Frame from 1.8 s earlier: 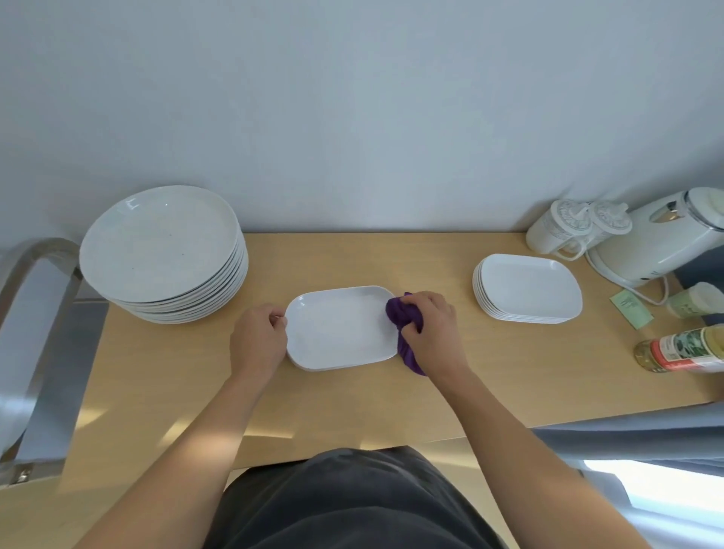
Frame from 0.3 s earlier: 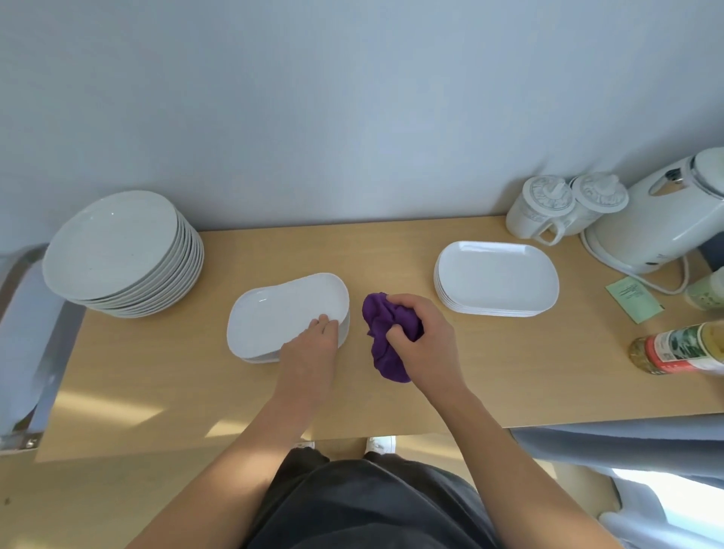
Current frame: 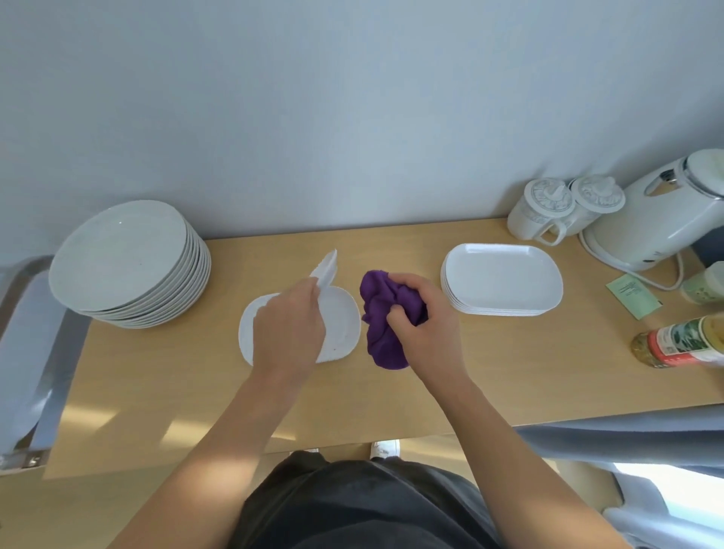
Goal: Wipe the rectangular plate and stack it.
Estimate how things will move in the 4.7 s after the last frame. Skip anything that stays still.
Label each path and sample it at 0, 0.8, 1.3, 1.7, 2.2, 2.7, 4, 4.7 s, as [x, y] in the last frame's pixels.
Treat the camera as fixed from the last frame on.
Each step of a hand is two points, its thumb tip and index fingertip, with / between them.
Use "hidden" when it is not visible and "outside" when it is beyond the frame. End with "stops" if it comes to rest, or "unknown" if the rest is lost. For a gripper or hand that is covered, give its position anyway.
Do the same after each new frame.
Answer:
purple cloth: [387, 317] [304, 267] [326, 294] [301, 248] [300, 302] [333, 324] [404, 334] [404, 334]
white rectangular plate: [315, 285] [285, 284] [281, 283] [291, 288] [284, 290] [271, 290] [497, 264] [504, 273]
left hand: [303, 298]/[312, 299] [276, 239]/[300, 231] [266, 247]/[284, 248] [275, 239]/[294, 237] [277, 247]/[295, 252] [256, 244]/[267, 260] [431, 254]/[429, 249] [449, 262]/[444, 256]
right hand: [395, 314]/[391, 278] [304, 256]/[300, 234] [342, 258]/[330, 248] [304, 263]/[297, 242] [307, 276]/[305, 254] [335, 326]/[335, 308] [564, 280]/[560, 263] [564, 285]/[562, 270]

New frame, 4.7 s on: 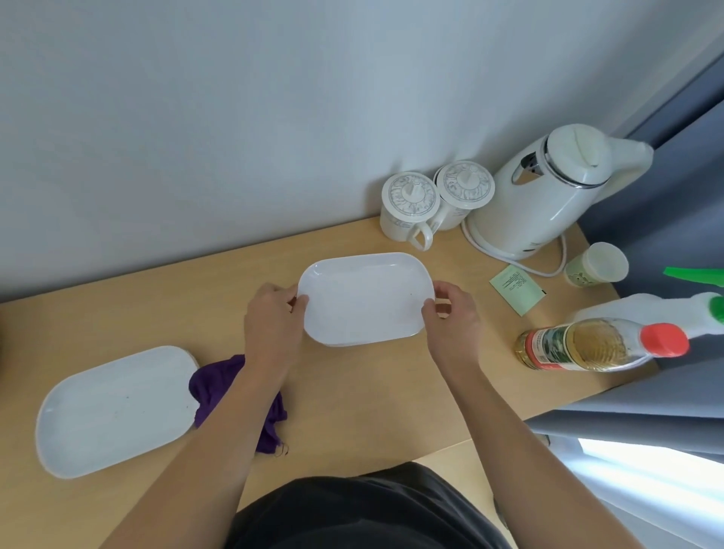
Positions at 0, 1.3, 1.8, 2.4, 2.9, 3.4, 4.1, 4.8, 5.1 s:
purple cloth: [232, 396] [213, 415] [126, 403] [102, 398] [104, 430] [80, 397] [96, 440] [211, 392] [200, 416]
white rectangular plate: [119, 410] [119, 410] [135, 402] [133, 404] [135, 402] [136, 397] [133, 396] [138, 397] [130, 396]
left hand: [300, 294]/[298, 283] [82, 382]/[98, 374] [23, 413]/[38, 402] [36, 426]/[21, 437] [32, 427]/[32, 438] [34, 426]/[25, 435] [25, 435]/[19, 454] [22, 429]/[41, 421] [115, 416]/[129, 393]
right hand: [434, 301]/[432, 282] [216, 417]/[219, 374] [128, 421]/[149, 365] [111, 410]/[107, 372] [113, 459]/[107, 420] [82, 408]/[82, 371] [101, 459]/[101, 430] [212, 390]/[224, 358] [209, 408]/[215, 383]

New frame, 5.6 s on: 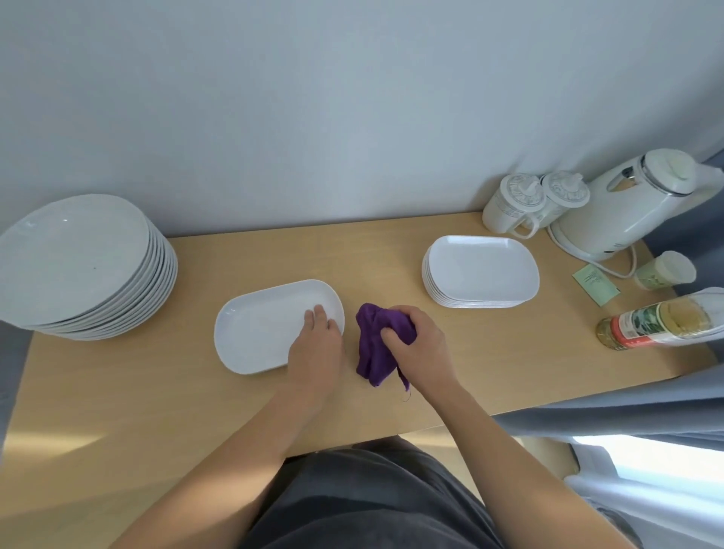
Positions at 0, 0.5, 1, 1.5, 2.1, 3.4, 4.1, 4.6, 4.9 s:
purple cloth: [380, 341] [390, 340] [386, 343] [382, 356] [370, 365] [350, 393] [350, 393] [346, 328] [308, 278]
white rectangular plate: [279, 326] [283, 331] [287, 338] [292, 340] [295, 332] [293, 329] [291, 326] [298, 295] [297, 311]
left hand: [331, 337]/[326, 317] [325, 349]/[328, 324] [330, 363]/[337, 337] [328, 393]/[335, 370] [282, 404]/[295, 374] [309, 384]/[311, 378] [302, 376]/[309, 371] [287, 292]/[295, 292] [276, 282]/[289, 277]
right hand: [391, 334]/[385, 315] [397, 330]/[391, 311] [394, 335]/[391, 314] [390, 350]/[389, 327] [379, 362]/[378, 338] [344, 348]/[345, 361] [337, 356]/[346, 362] [358, 303]/[360, 293] [317, 257]/[316, 243]

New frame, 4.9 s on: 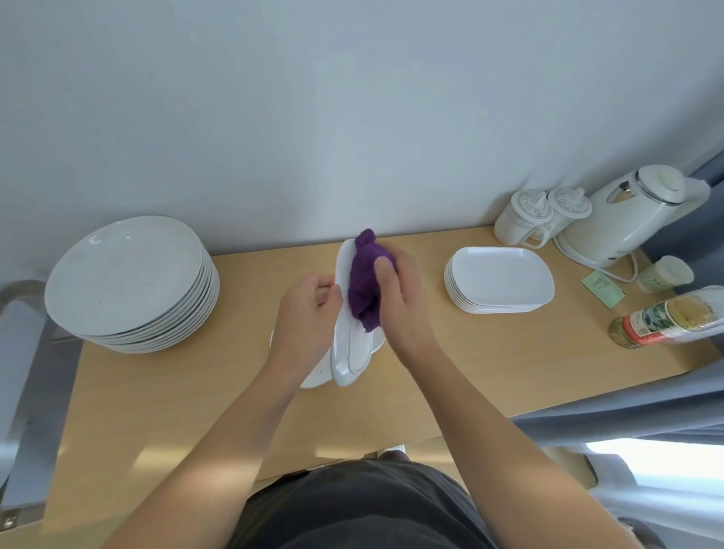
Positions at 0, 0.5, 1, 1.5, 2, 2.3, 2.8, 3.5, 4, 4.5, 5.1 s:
purple cloth: [366, 281] [365, 262] [363, 290] [370, 307] [326, 346] [350, 295] [401, 322] [368, 337] stops
white rectangular plate: [352, 312] [339, 318] [329, 318] [331, 319] [307, 301] [318, 317] [385, 300] [505, 272] [514, 276] [501, 274] [505, 276]
left hand: [333, 287]/[343, 282] [317, 301]/[325, 311] [303, 298]/[314, 307] [308, 300]/[315, 308] [287, 283]/[291, 297] [305, 291]/[319, 295] [376, 304]/[377, 310] [480, 279]/[472, 264] [466, 268]/[464, 278] [457, 265]/[447, 258] [465, 274]/[457, 260]
right hand: [374, 262]/[368, 251] [346, 261]/[351, 241] [354, 266]/[354, 253] [369, 283]/[365, 273] [305, 366]/[295, 350] [328, 305]/[330, 286] [396, 315]/[402, 299] [561, 272]/[557, 253] [573, 287]/[564, 267] [553, 282]/[552, 263] [550, 273]/[547, 253]

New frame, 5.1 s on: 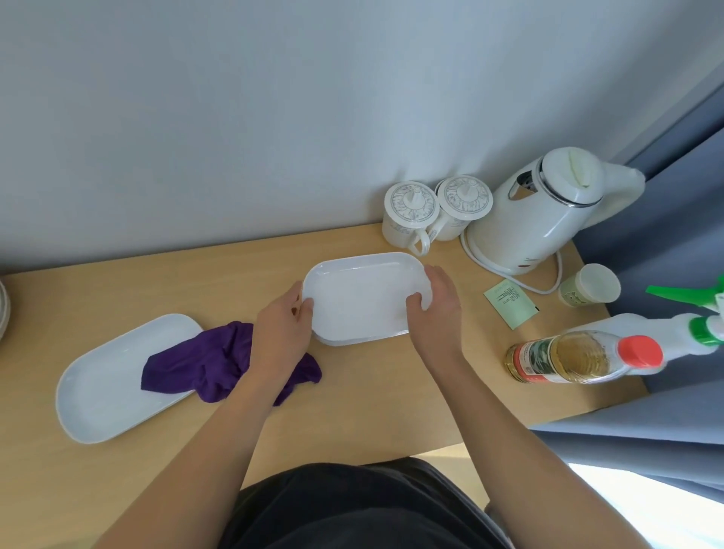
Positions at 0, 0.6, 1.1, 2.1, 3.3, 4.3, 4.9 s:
purple cloth: [222, 362] [236, 360] [263, 354] [214, 345] [223, 357] [221, 334] [254, 350]
white rectangular plate: [129, 377] [129, 377] [129, 377] [141, 374] [148, 372] [129, 379] [141, 375]
left hand: [305, 298]/[305, 278] [156, 360]/[159, 341] [204, 341]/[218, 330] [52, 401]/[72, 364] [63, 401]/[75, 370] [60, 402]/[54, 378] [53, 404]/[66, 377]
right hand: [417, 295]/[423, 267] [220, 379]/[231, 327] [231, 339]/[228, 340] [142, 371]/[150, 335] [158, 407]/[138, 382] [140, 375]/[136, 339] [188, 393]/[171, 376]

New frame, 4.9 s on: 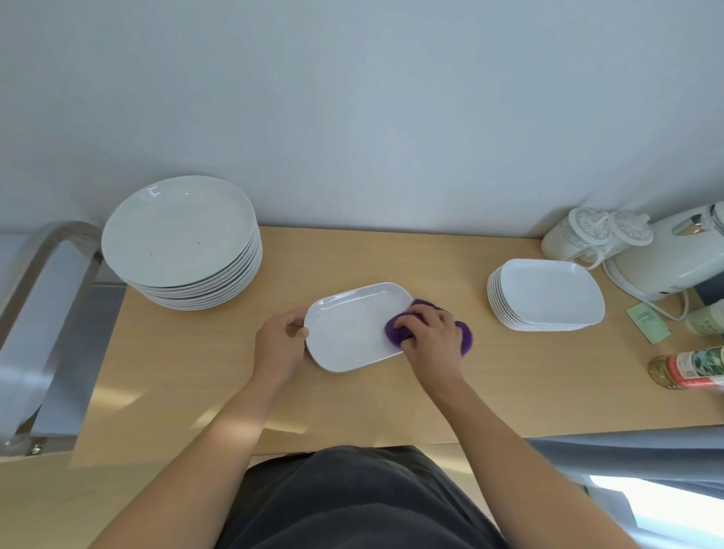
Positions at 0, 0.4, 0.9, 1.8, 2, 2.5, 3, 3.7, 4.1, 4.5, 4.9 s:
purple cloth: [423, 327] [445, 333] [463, 345] [469, 357] [471, 357] [461, 353] [468, 303] [424, 277] [414, 303] [391, 311] [411, 264]
white rectangular plate: [360, 326] [371, 321] [369, 326] [374, 334] [371, 332] [376, 327] [426, 287] [408, 303] [405, 301] [393, 287] [399, 295]
left hand: [299, 335]/[316, 314] [373, 327]/[374, 308] [388, 345]/[391, 321] [386, 363]/[398, 339] [370, 402]/[388, 371] [379, 377]/[396, 361] [408, 288]/[412, 285] [388, 285]/[399, 279] [379, 287]/[392, 281] [364, 268]/[373, 275] [372, 270]/[396, 261]
right hand: [414, 344]/[398, 329] [454, 339]/[447, 316] [471, 349]/[464, 327] [477, 361]/[471, 338] [478, 360]/[473, 337] [469, 356]/[461, 333] [478, 310]/[475, 278] [435, 260]/[431, 240] [434, 276]/[429, 261] [383, 328]/[386, 308] [407, 271]/[410, 250]

